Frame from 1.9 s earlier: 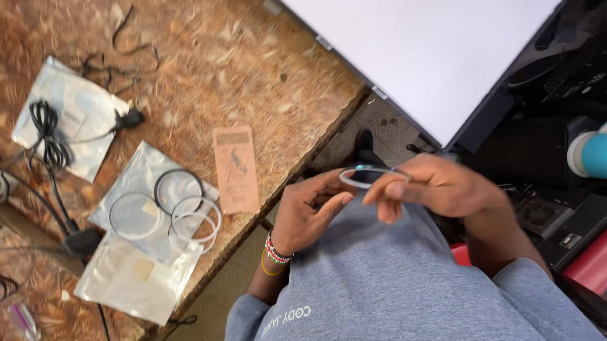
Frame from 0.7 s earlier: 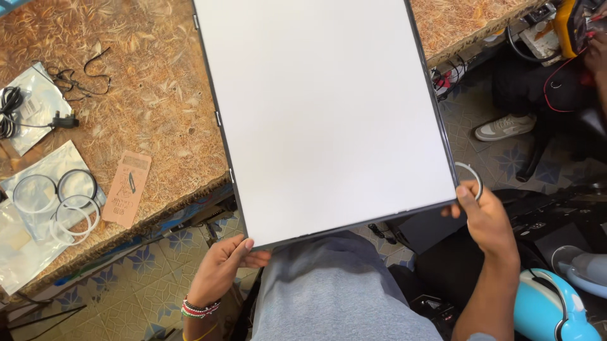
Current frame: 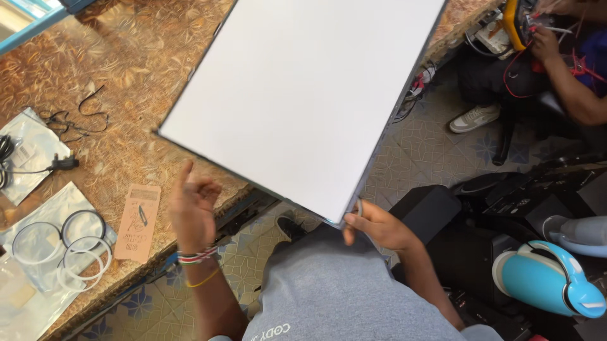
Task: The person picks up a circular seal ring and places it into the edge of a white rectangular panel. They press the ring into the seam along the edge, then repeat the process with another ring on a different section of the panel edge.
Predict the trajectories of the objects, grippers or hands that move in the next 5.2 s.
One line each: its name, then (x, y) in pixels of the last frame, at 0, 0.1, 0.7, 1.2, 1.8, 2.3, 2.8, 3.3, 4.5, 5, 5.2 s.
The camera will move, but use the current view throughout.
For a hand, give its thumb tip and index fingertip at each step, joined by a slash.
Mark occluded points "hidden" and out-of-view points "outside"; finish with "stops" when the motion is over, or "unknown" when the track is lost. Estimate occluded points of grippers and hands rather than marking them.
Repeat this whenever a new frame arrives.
thin tape ring with white core: (358, 208) (329, 204) (295, 188) (301, 171) (293, 190) (299, 188) (291, 177) (293, 180) (299, 206) (307, 201) (310, 202)
white rectangular panel with black frame: (308, 81) (315, 138) stops
left hand: (187, 180)/(189, 162) (218, 187)/(214, 167) (269, 215)/(267, 208) (296, 196)/(293, 186) (312, 195)/(306, 187) (267, 194)/(281, 188) (281, 200)/(287, 190) (276, 200)/(288, 190) (309, 212)/(306, 215) (293, 214)/(282, 208) (297, 215)/(294, 212)
right hand: (346, 217)/(341, 225) (318, 211)/(314, 224) (313, 174)/(298, 192) (311, 151)/(302, 181) (314, 186)/(307, 174) (313, 170)/(311, 165) (306, 161)/(305, 153) (310, 165)/(308, 154) (327, 234)/(313, 204) (323, 187)/(323, 185) (319, 186)/(315, 177)

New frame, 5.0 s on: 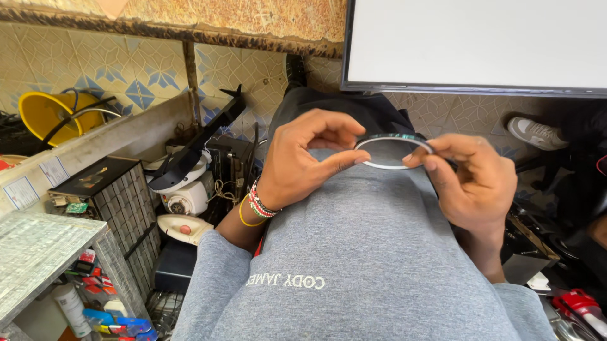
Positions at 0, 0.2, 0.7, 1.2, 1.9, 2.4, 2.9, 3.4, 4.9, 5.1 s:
thin tape ring with white core: (393, 152) (395, 157) (400, 153) (402, 157) (386, 152) (373, 146) (385, 103) (380, 97) (385, 99) (385, 98)
left hand: (366, 157)/(359, 132) (368, 160)/(364, 147) (371, 166)/(372, 150) (367, 162)/(369, 150) (356, 157)/(357, 147) (343, 151)/(348, 141) (317, 89)/(322, 83) (331, 86)/(338, 91) (343, 90)/(333, 95) (333, 87)/(333, 93)
right hand: (425, 152)/(426, 148) (426, 152)/(429, 128) (420, 140)/(408, 136) (408, 153)/(401, 144) (378, 159)/(384, 140) (371, 148)/(377, 135) (370, 98)/(381, 96) (368, 93)/(379, 90) stops

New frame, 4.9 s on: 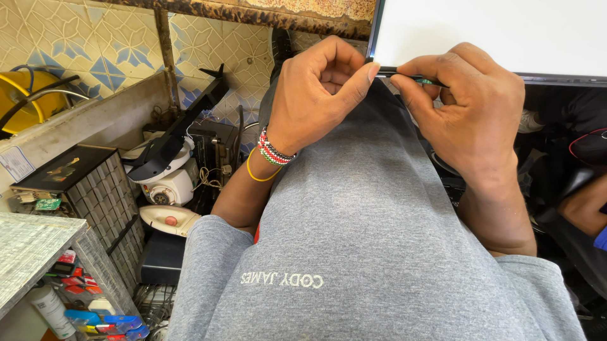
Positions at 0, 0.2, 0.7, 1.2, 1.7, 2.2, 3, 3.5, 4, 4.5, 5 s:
right hand: (394, 69)/(405, 73) (394, 70)/(404, 73) (393, 70)/(404, 73) (409, 82)/(416, 71) (468, 78)/(439, 80) (460, 93)/(451, 89) (469, 81)/(449, 73) (473, 79)/(452, 79) (468, 78)/(450, 78) stops

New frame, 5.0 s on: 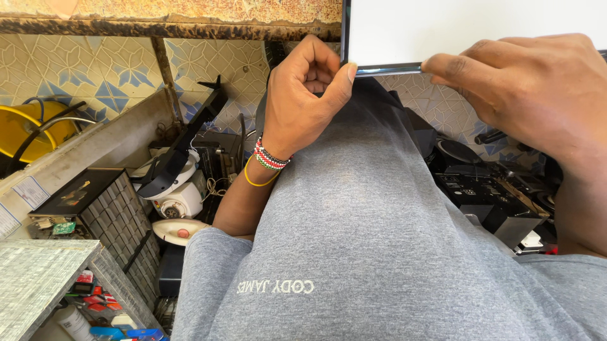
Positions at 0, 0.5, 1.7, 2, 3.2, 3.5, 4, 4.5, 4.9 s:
thin tape ring with white core: hidden hidden (444, 79) hidden hidden (541, 77) (548, 68) (562, 85) (577, 78)
left hand: (353, 70)/(336, 78) (353, 69)/(334, 79) (400, 71)/(410, 84) (392, 65)/(418, 74) (389, 44)/(396, 86) (390, 46)/(394, 91) stops
right hand: (447, 65)/(432, 66) (479, 69)/(421, 67) (438, 75)/(423, 62) (435, 71)/(423, 54) (508, 53)/(489, 56) (552, 79)/(531, 56) (584, 68)/(569, 34) (586, 62)/(568, 39) (581, 67)/(566, 40)

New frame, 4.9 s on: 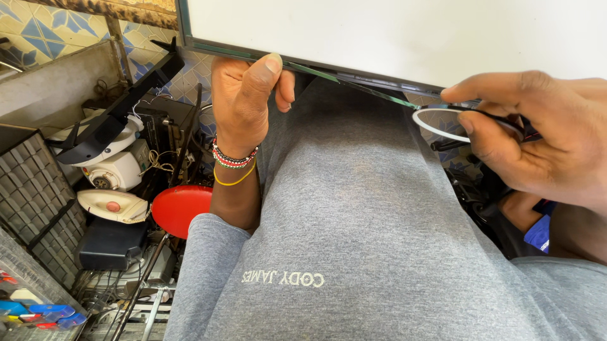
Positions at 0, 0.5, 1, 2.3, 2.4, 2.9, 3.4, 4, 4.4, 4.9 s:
thin tape ring with white core: (460, 124) (459, 128) hidden hidden hidden (450, 121) (448, 118) (445, 115) (440, 116) hidden
left hand: (278, 60)/(292, 102) (279, 62)/(290, 102) (277, 61)/(291, 105) (276, 66)/(288, 107) (276, 67)/(288, 108) (277, 67)/(287, 108) (277, 66)/(285, 108) (287, 81)/(274, 64) (307, 78)/(319, 73) (348, 98)/(384, 94)
right hand: (465, 113)/(456, 83) (499, 135)/(450, 113) (544, 188)/(452, 104) (535, 166)/(447, 99) (532, 152)/(447, 99) (495, 128)/(446, 98) (537, 180)/(444, 93) (481, 122)/(442, 94) (508, 195)/(442, 97) (471, 124)/(437, 102)

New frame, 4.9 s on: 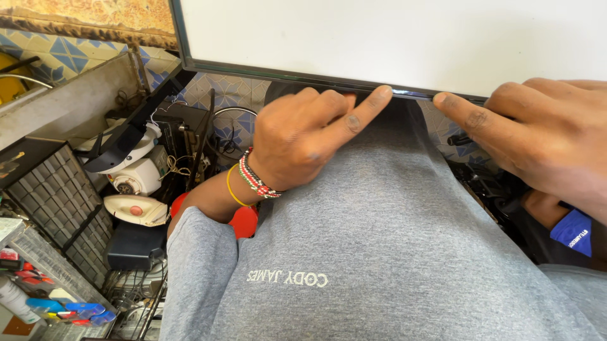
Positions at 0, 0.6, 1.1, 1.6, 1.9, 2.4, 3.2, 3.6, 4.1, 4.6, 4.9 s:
thin tape ring with white core: hidden hidden hidden (503, 119) (524, 107) (520, 97) outside outside outside hidden hidden
left hand: (349, 98)/(384, 92) (295, 102)/(325, 84) (372, 113)/(406, 101) (423, 110)/(428, 108) (439, 82)/(407, 126) (431, 87)/(398, 120) (415, 80)/(404, 109) (410, 78)/(398, 116) (416, 77)/(400, 116) (418, 80)/(407, 108) (424, 79)/(425, 92)
right hand: (482, 118)/(444, 97) (489, 119)/(442, 92) (479, 113)/(445, 97) (505, 109)/(500, 87) (559, 93)/(540, 71) outside/(590, 52) outside outside outside outside outside

